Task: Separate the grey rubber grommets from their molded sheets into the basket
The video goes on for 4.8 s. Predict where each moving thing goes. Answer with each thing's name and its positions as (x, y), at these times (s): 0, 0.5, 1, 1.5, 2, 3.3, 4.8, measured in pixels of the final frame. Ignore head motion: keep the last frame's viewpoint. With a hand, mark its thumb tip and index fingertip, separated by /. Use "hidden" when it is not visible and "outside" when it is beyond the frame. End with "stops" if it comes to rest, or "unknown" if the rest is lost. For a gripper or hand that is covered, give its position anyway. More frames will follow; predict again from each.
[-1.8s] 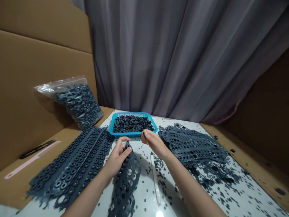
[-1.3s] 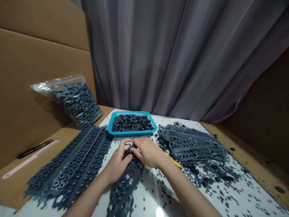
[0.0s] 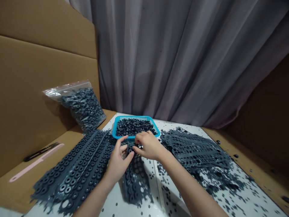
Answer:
grey perforated rubber grommet sheet: (135, 174) (133, 174) (132, 178) (133, 168) (134, 172) (138, 162) (131, 164)
left hand: (135, 150)/(129, 137) (133, 148)/(128, 146) (135, 150)/(135, 161) (119, 140)/(121, 149) (136, 153)/(136, 163) (134, 151)/(136, 143) (130, 148)/(134, 141)
right hand: (133, 149)/(137, 146) (135, 147)/(138, 148) (134, 155)/(139, 161) (148, 135)/(149, 143) (133, 154)/(137, 155) (137, 128)/(137, 122) (135, 146)/(138, 148)

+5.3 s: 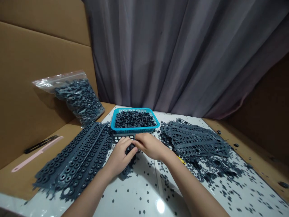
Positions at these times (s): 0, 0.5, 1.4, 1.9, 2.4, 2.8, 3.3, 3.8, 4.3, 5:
grey perforated rubber grommet sheet: (128, 157) (129, 158) (135, 163) (133, 161) (133, 155) (134, 157) (134, 163) (133, 147) (134, 150) (134, 152)
left hand: (137, 146)/(137, 150) (127, 136)/(129, 137) (132, 141)/(133, 132) (129, 141)/(128, 136) (135, 146)/(134, 137) (136, 148)/(135, 138) (128, 139)/(129, 135) (132, 139)/(129, 131) (133, 144)/(133, 132) (134, 146)/(133, 132)
right hand: (132, 141)/(139, 147) (144, 128)/(147, 137) (132, 142)/(138, 147) (137, 137)/(140, 141) (137, 138)/(139, 142) (133, 144)/(136, 145) (147, 122)/(148, 131) (131, 119)/(132, 116) (134, 146)/(138, 142) (131, 145)/(133, 144)

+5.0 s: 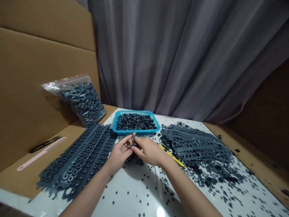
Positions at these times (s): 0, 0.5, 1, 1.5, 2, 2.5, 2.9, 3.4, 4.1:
grey perforated rubber grommet sheet: (135, 154) (133, 166) (131, 170) (137, 163) (138, 167) (132, 162) (132, 154) (134, 154) (151, 188)
left hand: (135, 148)/(135, 134) (137, 150)/(138, 150) (133, 146)/(137, 147) (133, 144)/(137, 145) (138, 152)/(136, 158) (128, 140)/(130, 144) (132, 142)/(132, 140) (138, 154)/(141, 149) (153, 166)/(151, 180)
right hand: (133, 148)/(134, 147) (135, 145)/(142, 152) (137, 140)/(141, 146) (139, 140)/(143, 147) (135, 150)/(144, 156) (151, 119)/(149, 128) (136, 119)/(135, 116) (135, 151)/(142, 146) (154, 175)/(159, 184)

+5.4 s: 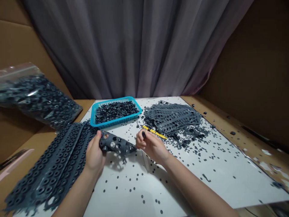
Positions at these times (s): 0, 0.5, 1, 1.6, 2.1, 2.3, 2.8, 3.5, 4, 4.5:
grey perforated rubber grommet sheet: hidden (122, 142) (132, 156) (131, 166) (136, 165) (136, 161) (137, 161) (135, 173) (136, 166) (136, 170)
right hand: (144, 130)/(144, 140) (146, 133)/(140, 144) (134, 157)/(138, 155) (136, 147)/(143, 156) (141, 147)/(142, 154) (137, 157)/(142, 157) (135, 159)/(142, 157) (140, 149)/(145, 156) (137, 150)/(140, 154) (138, 147)/(142, 156)

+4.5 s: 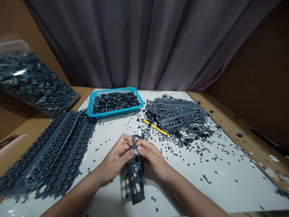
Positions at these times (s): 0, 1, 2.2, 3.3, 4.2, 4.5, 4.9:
grey perforated rubber grommet sheet: (135, 169) (133, 150) (129, 166) (131, 164) (118, 143) (118, 148) (119, 148)
left hand: (133, 147)/(130, 146) (133, 145)/(129, 130) (131, 144)/(128, 140) (132, 152)/(135, 144) (113, 127)/(103, 119) (116, 128)/(106, 123) (119, 136)/(113, 125)
right hand: (138, 144)/(142, 153) (148, 134)/(148, 142) (136, 146)/(142, 156) (133, 149)/(139, 155) (117, 95)/(117, 95) (110, 98)/(110, 97) (115, 139)/(124, 132)

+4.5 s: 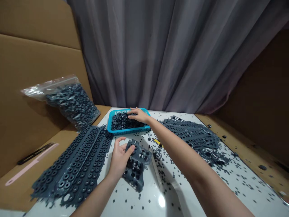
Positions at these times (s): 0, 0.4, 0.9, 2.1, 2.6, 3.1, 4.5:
grey perforated rubber grommet sheet: (136, 163) (137, 164) (136, 168) (135, 168) (133, 162) (137, 167) (130, 169)
left hand: (135, 144)/(126, 139) (137, 152)/(132, 142) (134, 147)/(131, 140) (131, 146)/(127, 140) (130, 149)/(127, 141) (135, 149)/(130, 149) (134, 148)/(138, 154)
right hand: (128, 118)/(128, 117) (134, 155)/(141, 149) (140, 142)/(146, 148) (149, 125)/(150, 133) (135, 128)/(135, 128) (134, 147)/(140, 151) (141, 149)/(141, 153)

